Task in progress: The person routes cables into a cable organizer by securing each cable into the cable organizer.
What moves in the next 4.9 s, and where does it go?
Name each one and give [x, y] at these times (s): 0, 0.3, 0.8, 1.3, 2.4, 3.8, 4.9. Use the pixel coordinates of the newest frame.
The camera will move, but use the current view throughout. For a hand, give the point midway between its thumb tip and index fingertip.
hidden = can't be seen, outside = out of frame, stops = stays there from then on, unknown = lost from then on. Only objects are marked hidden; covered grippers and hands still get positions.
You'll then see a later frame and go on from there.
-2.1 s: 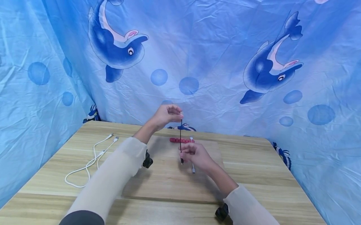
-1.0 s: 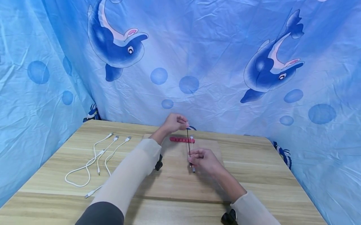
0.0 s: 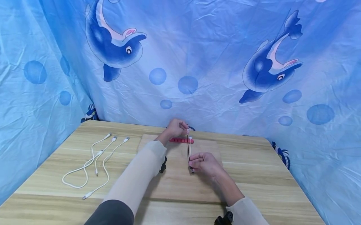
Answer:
left hand: [185, 132] [185, 133] [185, 136] [185, 136] [185, 136] [168, 130] [133, 133]

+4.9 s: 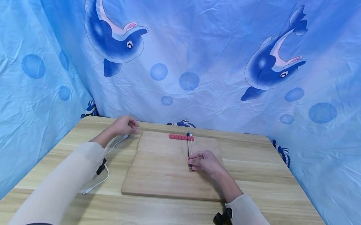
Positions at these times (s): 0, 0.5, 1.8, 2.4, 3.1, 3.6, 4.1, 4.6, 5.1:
medium-length white cable: [105, 166] [105, 166] [104, 161] [106, 162] [107, 160] [116, 158] [128, 156] [139, 153] [153, 150]
left hand: [133, 130] [125, 134] [124, 136] [126, 133] [124, 126] [130, 122] [140, 119] [153, 120] [166, 119]
right hand: [186, 161] [186, 161] [186, 162] [187, 161] [186, 161] [188, 159] [181, 154] [169, 153] [159, 150]

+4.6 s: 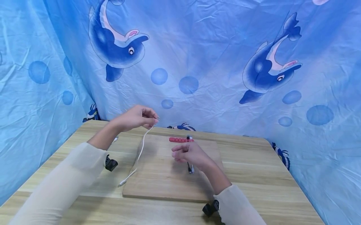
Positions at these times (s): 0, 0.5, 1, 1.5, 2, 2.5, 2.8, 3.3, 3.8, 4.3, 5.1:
medium-length white cable: [140, 153] [153, 151] [161, 152] [170, 154] [181, 155] [185, 157] [186, 158] [188, 160] stops
left hand: [153, 122] [166, 122] [172, 121] [172, 120] [176, 124] [180, 128] [181, 130] [183, 133] [183, 134] stops
right hand: [169, 154] [159, 152] [156, 152] [165, 151] [176, 153] [182, 156] [184, 157] [185, 158] [184, 159] stops

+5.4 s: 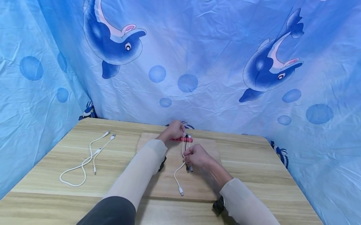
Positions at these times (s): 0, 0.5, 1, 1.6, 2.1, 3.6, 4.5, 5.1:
left hand: [181, 135] [181, 135] [180, 131] [169, 129] [150, 130] [107, 136] [110, 137] [111, 138]

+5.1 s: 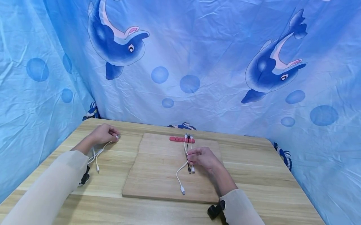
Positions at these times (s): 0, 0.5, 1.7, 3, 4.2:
short white cable: [102, 151] [103, 149] [114, 144] [143, 138] [175, 146]
left hand: [114, 138] [115, 135] [123, 126] [153, 119] [175, 125]
right hand: [184, 158] [184, 158] [185, 157] [185, 157] [173, 156]

